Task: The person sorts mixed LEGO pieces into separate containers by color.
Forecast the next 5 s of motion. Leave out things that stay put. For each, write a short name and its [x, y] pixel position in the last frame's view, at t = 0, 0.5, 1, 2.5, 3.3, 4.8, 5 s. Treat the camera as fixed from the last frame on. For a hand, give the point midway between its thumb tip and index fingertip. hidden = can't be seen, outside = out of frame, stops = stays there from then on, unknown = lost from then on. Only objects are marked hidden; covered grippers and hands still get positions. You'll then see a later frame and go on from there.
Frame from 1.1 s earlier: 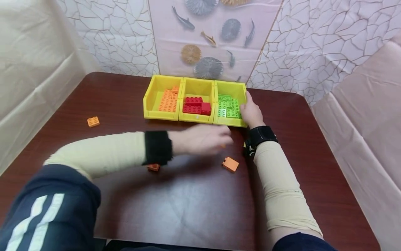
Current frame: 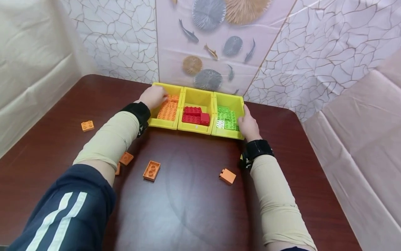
small square orange brick: [127, 158] [127, 158] [127, 158] [163, 105] [171, 103] hidden hidden
small studded orange brick: [87, 125] [87, 125] [87, 125] [87, 125] [87, 125] [100, 122] [116, 101]
left hand: [171, 100] [169, 98] [171, 96] [171, 107] [177, 103] [107, 121] [125, 104]

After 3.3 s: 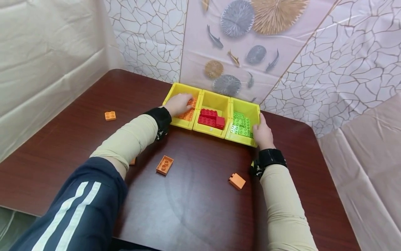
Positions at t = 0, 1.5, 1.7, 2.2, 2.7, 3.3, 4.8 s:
small studded orange brick: [110, 116] [122, 115] [140, 97] [186, 100] [185, 100] hidden hidden
small square orange brick: [132, 161] [132, 161] [132, 161] [132, 161] [132, 161] [132, 161] [187, 107]
left hand: [196, 104] [130, 114] [148, 100] [190, 103] [192, 101] [188, 103] [194, 113]

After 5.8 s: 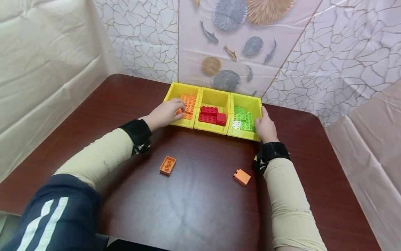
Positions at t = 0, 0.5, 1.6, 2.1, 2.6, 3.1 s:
rectangular flat orange brick: [167, 165] [169, 164] [180, 109] [181, 108] hidden hidden
left hand: [188, 117] [178, 163] [187, 111] [187, 110] [194, 115] [235, 163]

